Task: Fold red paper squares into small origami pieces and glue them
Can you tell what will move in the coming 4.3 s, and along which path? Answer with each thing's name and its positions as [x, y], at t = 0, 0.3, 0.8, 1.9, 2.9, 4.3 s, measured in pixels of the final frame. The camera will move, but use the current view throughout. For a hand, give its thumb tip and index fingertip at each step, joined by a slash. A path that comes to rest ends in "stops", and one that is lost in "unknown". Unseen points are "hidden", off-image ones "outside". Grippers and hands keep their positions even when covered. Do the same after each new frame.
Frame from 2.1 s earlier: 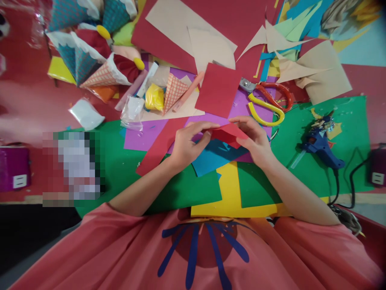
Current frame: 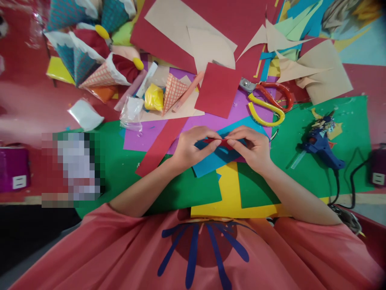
folded red origami paper: [225, 144] [225, 144] [227, 144] [227, 144] [230, 133] [233, 139]
left hand: [220, 139]/[220, 142] [217, 138]/[218, 143] [216, 138]/[215, 140] [221, 140]/[221, 141] [217, 137]/[221, 138] [223, 147]/[221, 147]
right hand: [226, 140]/[225, 143] [229, 138]/[227, 140] [233, 134]/[233, 138] [230, 136]/[228, 137] [234, 133]/[234, 116] [225, 144]/[222, 135]

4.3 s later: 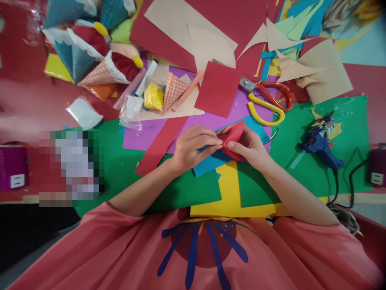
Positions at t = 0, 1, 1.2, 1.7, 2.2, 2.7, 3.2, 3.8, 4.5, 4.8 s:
folded red origami paper: [233, 139] [232, 139] [232, 140] [230, 135] [229, 134] stops
left hand: [223, 147]/[221, 147] [225, 151]/[222, 150] [223, 151]/[228, 150] [220, 145]/[220, 145] [219, 141]/[225, 141] [218, 135]/[216, 129] [219, 135]/[218, 133] [220, 138]/[218, 137] [217, 140]/[220, 139] [219, 138]/[218, 135]
right hand: [225, 143]/[222, 134] [224, 149]/[221, 143] [223, 149]/[221, 143] [230, 138]/[225, 132] [227, 141]/[225, 131] [228, 137]/[231, 125] [229, 137]/[236, 133] [227, 138]/[232, 136] [229, 140]/[235, 135] [226, 138]/[232, 138]

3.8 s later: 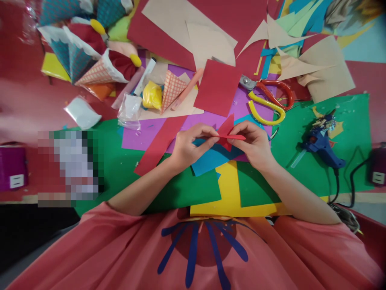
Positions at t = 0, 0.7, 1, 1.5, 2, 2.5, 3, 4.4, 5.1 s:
folded red origami paper: [227, 135] [228, 132] [227, 134] [225, 138] [224, 141] [222, 152] [224, 135] [224, 138] [228, 140]
left hand: [219, 137]/[217, 136] [216, 139]/[219, 138] [219, 137]/[218, 134] [214, 138]/[217, 129] [215, 139]/[220, 130] [221, 144]/[226, 138] [218, 140]/[216, 130] [220, 136]/[214, 137] [221, 144]/[225, 135]
right hand: [226, 138]/[232, 136] [228, 140]/[234, 134] [226, 138]/[232, 138] [224, 140]/[235, 138] [224, 141]/[238, 133] [225, 137]/[231, 122] [225, 139]/[232, 118] [224, 138]/[228, 141] [229, 133]/[233, 121]

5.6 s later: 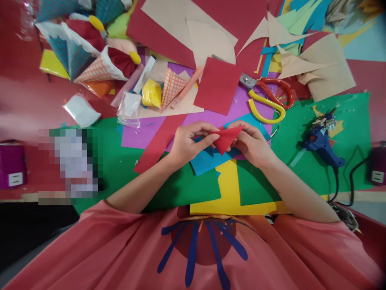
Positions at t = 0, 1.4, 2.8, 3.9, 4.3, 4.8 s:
folded red origami paper: [226, 138] [223, 132] [221, 128] [228, 134] [228, 135] [225, 136]
right hand: [232, 128]/[228, 133] [232, 132]/[231, 132] [227, 134]/[236, 114] [226, 136]/[227, 134] [225, 136]/[228, 134] [221, 139]/[224, 140]

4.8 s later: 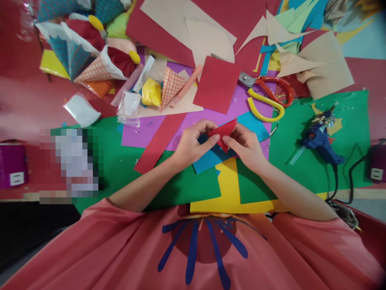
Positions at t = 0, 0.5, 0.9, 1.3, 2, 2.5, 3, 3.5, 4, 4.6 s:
folded red origami paper: [224, 134] [223, 134] [223, 136] [221, 137] [220, 138] [227, 132] [234, 136] [229, 138] [226, 138] [222, 142]
left hand: [218, 135]/[216, 133] [224, 139]/[216, 134] [219, 137]/[216, 136] [217, 133]/[214, 138] [208, 131]/[213, 139] [220, 134]/[221, 129] [222, 138]/[225, 133] [217, 138]/[226, 137] [221, 136]/[219, 135] [214, 137]/[211, 144]
right hand: [221, 137]/[223, 138] [222, 135]/[228, 140] [218, 140]/[222, 145] [217, 140]/[219, 144] [215, 143]/[219, 145] [227, 133]/[233, 137] [230, 128]/[232, 131] [225, 133]/[228, 134] [227, 136]/[227, 136] [223, 137]/[222, 140]

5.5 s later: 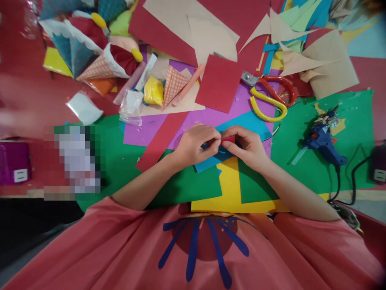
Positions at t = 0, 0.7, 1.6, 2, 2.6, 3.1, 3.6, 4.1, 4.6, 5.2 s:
folded red origami paper: [227, 140] [227, 140] [211, 121] [192, 112] [185, 107] stops
flat red paper square: [218, 83] [218, 83] [218, 83] [218, 83] [220, 85] [223, 87] [220, 92] [223, 95] [233, 113] [226, 138]
left hand: [219, 140]/[216, 146] [221, 136]/[218, 139] [202, 106]/[195, 117] [186, 96]/[179, 103] [174, 91]/[169, 93] [217, 139]/[212, 141] [225, 150]/[216, 148] [225, 151]/[219, 147] [221, 140]/[217, 141] [221, 136]/[219, 119]
right hand: [221, 143]/[222, 144] [228, 137]/[224, 136] [222, 130]/[219, 120] [222, 132]/[219, 117] [222, 132]/[221, 114] [224, 136]/[223, 116] [222, 141]/[219, 123] [230, 134]/[222, 126] [253, 139]/[243, 127] [248, 133]/[254, 120]

